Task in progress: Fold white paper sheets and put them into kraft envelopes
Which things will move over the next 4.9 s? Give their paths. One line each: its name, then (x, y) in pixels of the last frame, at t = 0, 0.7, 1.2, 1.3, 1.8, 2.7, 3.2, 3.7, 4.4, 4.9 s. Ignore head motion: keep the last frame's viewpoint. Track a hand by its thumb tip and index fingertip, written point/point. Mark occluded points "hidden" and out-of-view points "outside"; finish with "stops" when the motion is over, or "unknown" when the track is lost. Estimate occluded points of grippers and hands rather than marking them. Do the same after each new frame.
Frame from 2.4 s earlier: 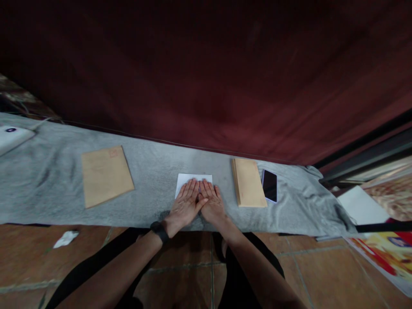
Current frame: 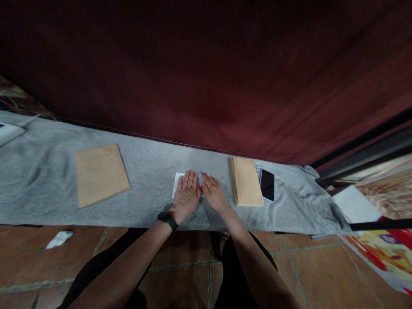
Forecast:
left hand: (198, 189)/(196, 176) (191, 189)/(188, 175) (195, 190)/(187, 175) (195, 190)/(187, 175) (194, 190)/(186, 175) (194, 210)/(181, 190) (205, 201)/(202, 187) (194, 195)/(189, 181) (190, 195)/(185, 180) (190, 196)/(183, 181)
right hand: (203, 185)/(199, 176) (203, 187)/(208, 175) (206, 195)/(207, 181) (206, 198)/(207, 184) (206, 211)/(206, 195) (206, 203)/(204, 195) (209, 200)/(203, 197) (204, 189)/(199, 184) (197, 189)/(201, 176) (205, 186)/(210, 175)

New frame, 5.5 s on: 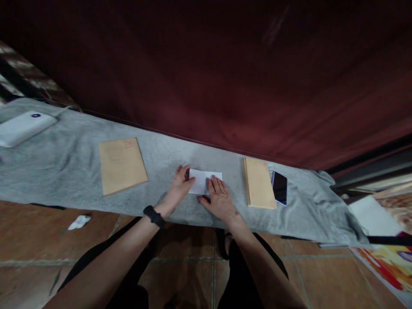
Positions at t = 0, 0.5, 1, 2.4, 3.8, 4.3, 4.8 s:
folded white paper sheet: (204, 181) (221, 170) (209, 179) (208, 183) (206, 184) (213, 181) (213, 181)
kraft envelope with red stamp box: (122, 165) (122, 165) (122, 165) (122, 165) (122, 165) (123, 163) (149, 151)
left hand: (194, 178)/(192, 167) (206, 180)/(205, 171) unknown
right hand: (200, 198)/(208, 180) (223, 176)/(218, 171) (225, 182)/(226, 181) (211, 186)/(215, 174) (209, 189)/(211, 177) (214, 188)/(213, 176) (200, 185)/(202, 173)

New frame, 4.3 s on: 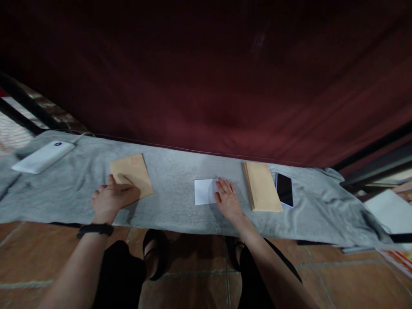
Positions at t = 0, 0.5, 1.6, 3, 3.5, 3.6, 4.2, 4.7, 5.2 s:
folded white paper sheet: (209, 191) (209, 191) (209, 191) (209, 191) (209, 191) (209, 191) (210, 191) (219, 183) (217, 181)
kraft envelope with red stamp box: (131, 178) (153, 164) (197, 188) (212, 209) (201, 198) (190, 192) (169, 191) (168, 190) (172, 183)
left hand: (137, 184)/(121, 176) (156, 179)/(152, 174) (204, 209)/(206, 179) (206, 217)/(224, 196) (196, 208)/(208, 183) (189, 204)/(197, 176) (168, 202)/(174, 175) (169, 202)/(174, 174) (176, 194)/(177, 169)
right hand: (217, 194)/(215, 183) (202, 193)/(203, 181) (218, 193)/(214, 191) unknown

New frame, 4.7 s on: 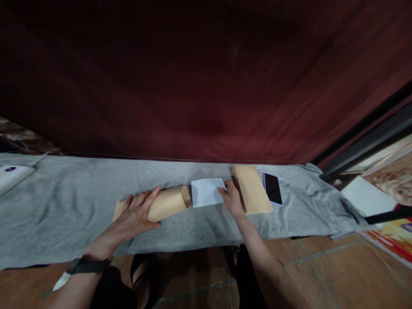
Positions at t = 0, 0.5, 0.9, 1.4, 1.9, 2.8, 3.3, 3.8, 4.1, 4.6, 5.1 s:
folded white paper sheet: (208, 191) (210, 189) (216, 193) (222, 192) (227, 192) (233, 187) (234, 187) hidden hidden hidden hidden
kraft envelope with red stamp box: (153, 207) (157, 199) (163, 198) (180, 198) (184, 199) (187, 196) (189, 194) (196, 181) (198, 181) (201, 193) (199, 197)
left hand: (156, 220)/(159, 188) (163, 210)/(162, 182) (167, 210)/(168, 182) (182, 211)/(185, 182) (186, 212)/(189, 184) (191, 209)/(191, 183) (192, 208)/(190, 181) (209, 207)/(208, 203) (203, 206)/(199, 203) (196, 218)/(193, 210) (186, 196)/(187, 188)
right hand: (218, 188)/(220, 187) (217, 189)/(216, 188) (219, 192)/(216, 191) (211, 192)/(207, 190) (211, 196)/(210, 200) (213, 194)/(213, 190) (212, 191)/(213, 192) (215, 193)/(217, 191) (212, 195)/(213, 192) (215, 200)/(211, 189) (201, 213)/(200, 199)

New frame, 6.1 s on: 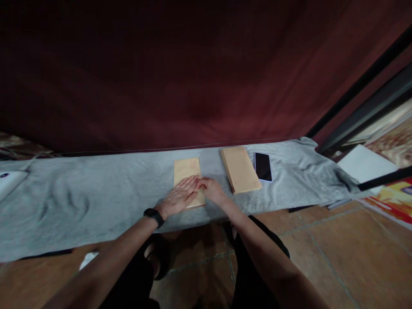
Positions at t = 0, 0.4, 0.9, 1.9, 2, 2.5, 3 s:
kraft envelope with red stamp box: (189, 180) (187, 181) (186, 181) (186, 182) (187, 182) (188, 180) (204, 177)
left hand: (195, 194)/(198, 181) (193, 215)/(197, 198) (187, 206)/(193, 204) (176, 205)/(174, 196) (177, 205)/(173, 199) (183, 200)/(173, 192) (207, 190)/(205, 182)
right hand: (201, 187)/(195, 191) (201, 192)/(195, 195) (199, 200)/(194, 200) (197, 221)/(198, 203) (196, 218)/(198, 202) (193, 211)/(195, 204) unknown

